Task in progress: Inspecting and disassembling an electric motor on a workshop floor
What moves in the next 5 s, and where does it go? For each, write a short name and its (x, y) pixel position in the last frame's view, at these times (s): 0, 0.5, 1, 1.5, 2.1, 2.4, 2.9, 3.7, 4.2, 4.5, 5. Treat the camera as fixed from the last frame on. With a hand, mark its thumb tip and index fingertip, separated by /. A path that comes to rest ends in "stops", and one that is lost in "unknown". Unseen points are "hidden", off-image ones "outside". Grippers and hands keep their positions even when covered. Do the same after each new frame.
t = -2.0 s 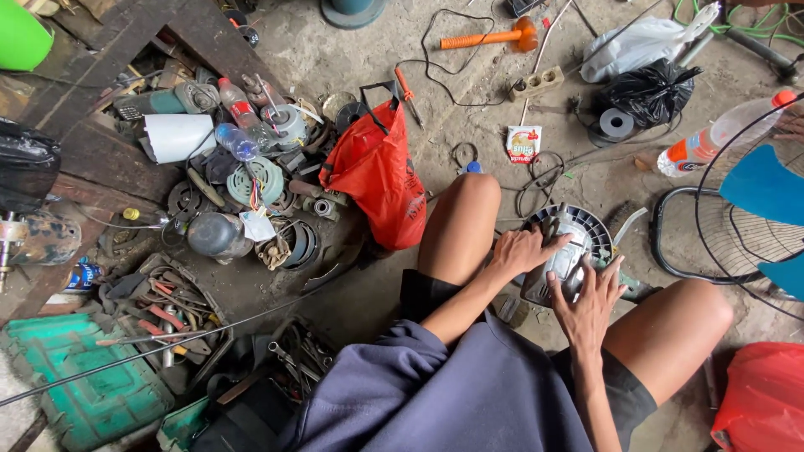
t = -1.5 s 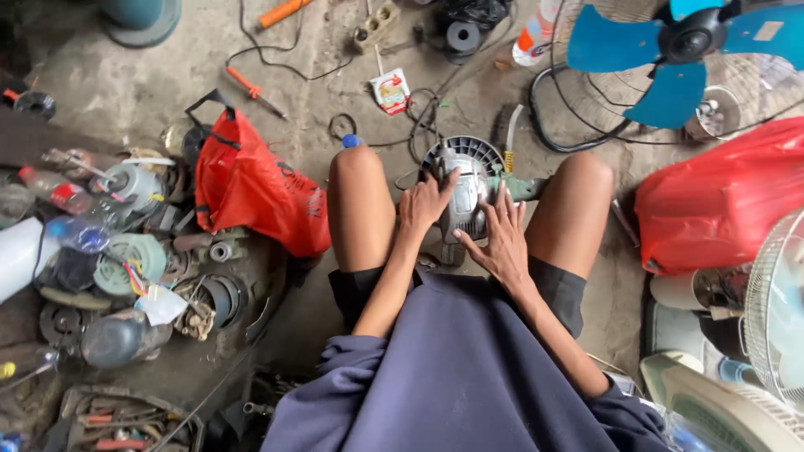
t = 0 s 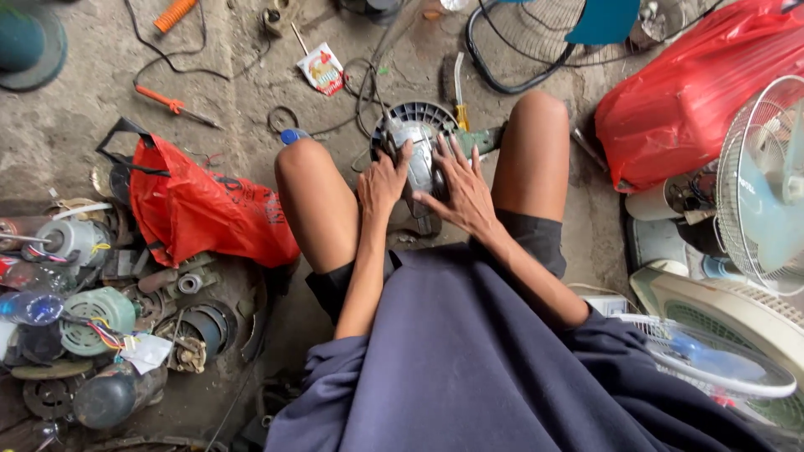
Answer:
left hand: (411, 145)/(386, 164) (409, 149)/(380, 161) (415, 156)/(389, 169) (421, 159)/(390, 168) (414, 166)/(388, 181) (414, 161)/(390, 177) stops
right hand: (412, 199)/(431, 156) (411, 206)/(431, 153) (417, 210)/(434, 165) (417, 212)/(439, 160) (412, 221)/(436, 166) (414, 216)/(437, 163) (420, 220)/(443, 165) (426, 216)/(450, 158) (429, 230)/(454, 168) (428, 228)/(452, 167) (423, 219)/(447, 161)

